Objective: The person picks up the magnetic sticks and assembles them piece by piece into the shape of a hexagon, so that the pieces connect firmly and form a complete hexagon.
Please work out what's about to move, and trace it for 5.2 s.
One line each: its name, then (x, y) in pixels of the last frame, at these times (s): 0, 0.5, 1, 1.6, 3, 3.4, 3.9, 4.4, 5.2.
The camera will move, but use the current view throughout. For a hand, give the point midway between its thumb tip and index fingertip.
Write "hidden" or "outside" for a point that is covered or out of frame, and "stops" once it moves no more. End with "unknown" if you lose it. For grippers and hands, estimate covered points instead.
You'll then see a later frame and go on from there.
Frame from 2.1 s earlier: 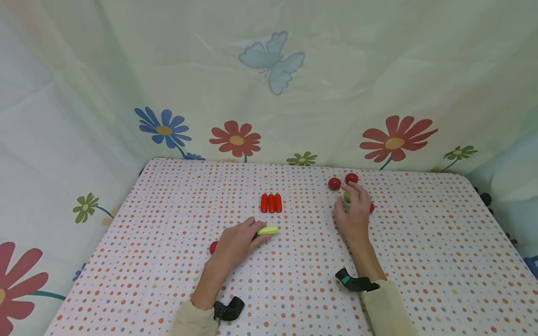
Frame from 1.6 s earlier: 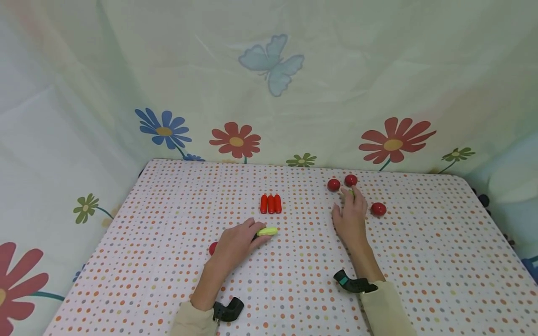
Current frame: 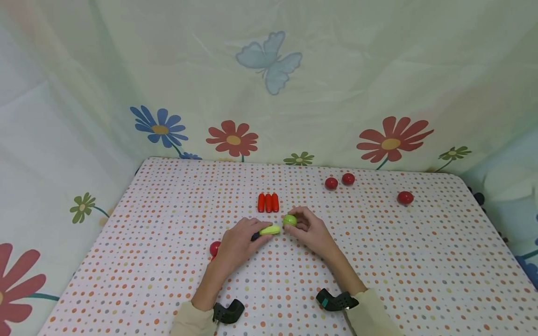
chain of magnetic sticks and balls: (266, 231) (266, 231) (266, 230) (263, 232) (264, 230) (264, 229) (258, 224) (258, 226) (212, 246)
green magnetic ball: (289, 221) (288, 224) (287, 226) (283, 229) (278, 231) (276, 230) (268, 223) (268, 225) (265, 230)
left hand: (283, 232) (284, 232) (284, 232) (280, 232) (278, 230) (277, 231) (272, 223) (275, 228) (276, 233)
right hand: (298, 220) (296, 224) (295, 225) (292, 228) (294, 225) (295, 222) (284, 210) (289, 209) (301, 206)

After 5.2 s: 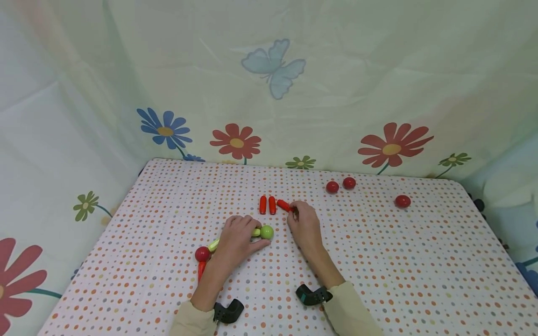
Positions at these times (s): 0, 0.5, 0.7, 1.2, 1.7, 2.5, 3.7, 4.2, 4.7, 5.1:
chain of magnetic sticks and balls: (214, 246) (216, 244) (216, 243) (216, 243) (226, 230) stops
green magnetic ball: (266, 232) (266, 230) (265, 227) (264, 225) (263, 223) (261, 223) (256, 219) stops
red magnetic ball: (403, 201) (403, 201) (403, 201) (403, 201) (403, 201) (403, 201) (403, 201) (400, 202) (393, 205) (388, 207)
red magnetic stick: (285, 205) (281, 223) (282, 224) (279, 224) (277, 224) stops
left hand: (277, 235) (280, 229) stops
right hand: (302, 209) (298, 220) (296, 223) (295, 223) (294, 224) (296, 221) (358, 203) (408, 197) (402, 200) (398, 202)

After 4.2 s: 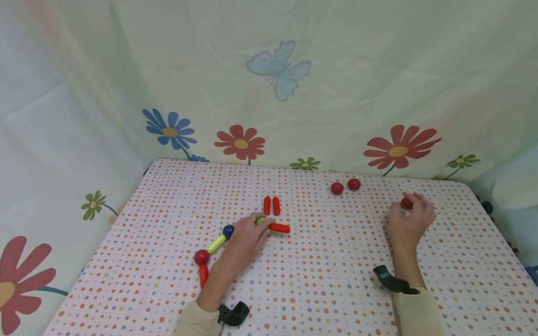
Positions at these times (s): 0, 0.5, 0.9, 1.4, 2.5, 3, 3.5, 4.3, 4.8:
chain of magnetic sticks and balls: (228, 231) (228, 231) (228, 231) (228, 230) hidden (228, 231) (228, 231) (211, 247) (232, 232)
red magnetic ball: (406, 203) (399, 207) (394, 209) (339, 216) (300, 231) stops
right hand: (414, 198) (408, 202) (404, 204) (346, 215) (306, 231) (302, 233) (302, 233) (301, 234) (304, 231)

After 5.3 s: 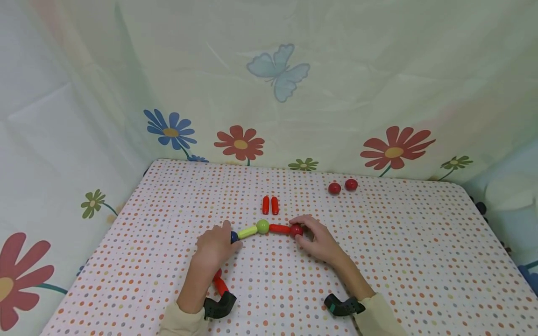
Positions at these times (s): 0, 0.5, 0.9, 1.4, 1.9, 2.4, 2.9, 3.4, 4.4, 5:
chain of magnetic sticks and balls: (234, 237) (242, 243) (242, 269) (243, 270) (244, 273) (243, 271) (243, 270) (244, 272) (240, 269) (238, 271)
red magnetic ball: (297, 231) (294, 228) (293, 228) (293, 229) (291, 230) (290, 231) (290, 230) (290, 230) (287, 225) (279, 221)
red magnetic stick: (280, 229) (279, 229) (277, 231) (277, 232) (275, 234) (274, 233) (273, 233) (278, 233) (273, 228) (267, 226)
red magnetic stick: (275, 205) (275, 205) (275, 205) (275, 205) (275, 205) (275, 205) (275, 205) (275, 205) (275, 205) (288, 208)
left hand: (246, 236) (253, 252) (256, 260) (258, 262) (259, 264) (258, 262) (275, 231) (298, 233) (297, 225) (294, 223)
right hand: (304, 230) (303, 228) (302, 228) (301, 228) (300, 229) (299, 229) (303, 223) (317, 210) (294, 202) (293, 209)

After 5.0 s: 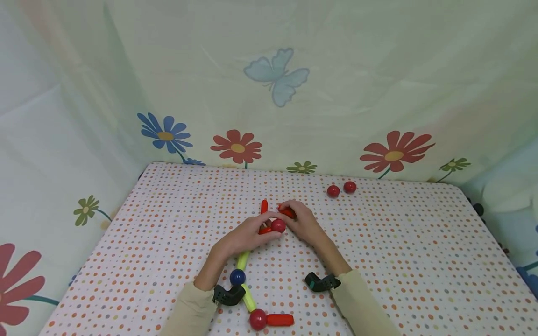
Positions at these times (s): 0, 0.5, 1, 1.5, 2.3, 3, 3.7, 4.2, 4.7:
red magnetic ball: (278, 226) (274, 221) (272, 220) (272, 219) (268, 217) (261, 215) (256, 217) stops
red magnetic ball: (333, 191) (333, 191) (333, 191) (333, 191) (333, 191) (333, 191) (333, 191) (331, 191) (322, 197)
red magnetic stick: (287, 212) (294, 209) (291, 216) (290, 217) (282, 216) (276, 216) stops
left hand: (294, 228) (291, 221) (289, 220) (288, 219) (286, 217) (278, 216) stops
right hand: (292, 213) (298, 207) (295, 214) (294, 216) (298, 210) (296, 213) (310, 203) (338, 191) (329, 196)

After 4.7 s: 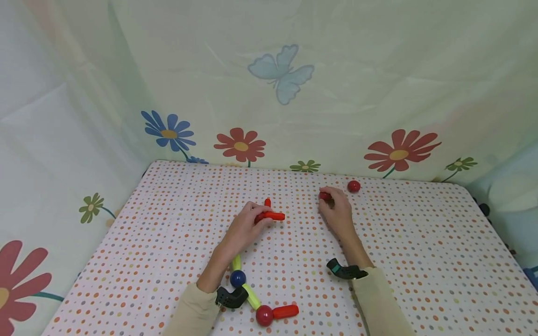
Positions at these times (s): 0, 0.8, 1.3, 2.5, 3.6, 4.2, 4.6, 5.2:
chain of magnetic sticks and balls: (238, 278) (238, 279) (237, 279) (236, 283) (232, 286) (233, 289) stops
green magnetic ball: hidden hidden hidden (221, 249) (211, 255) (212, 259) (212, 260) (215, 262)
red magnetic ball: (325, 196) (291, 214) (289, 215) (268, 207) (243, 200) (247, 205) (248, 205) (254, 208)
red magnetic stick: (275, 216) (273, 214) (273, 215) (252, 211) (234, 206) (239, 212) (240, 212) (245, 214)
left hand: (284, 217) (282, 214) (282, 214) (265, 209) (255, 201) (262, 207) (263, 207) (268, 208)
right hand: (332, 195) (301, 212) (300, 213) (300, 213) (299, 213) (298, 214) (295, 215) (281, 214)

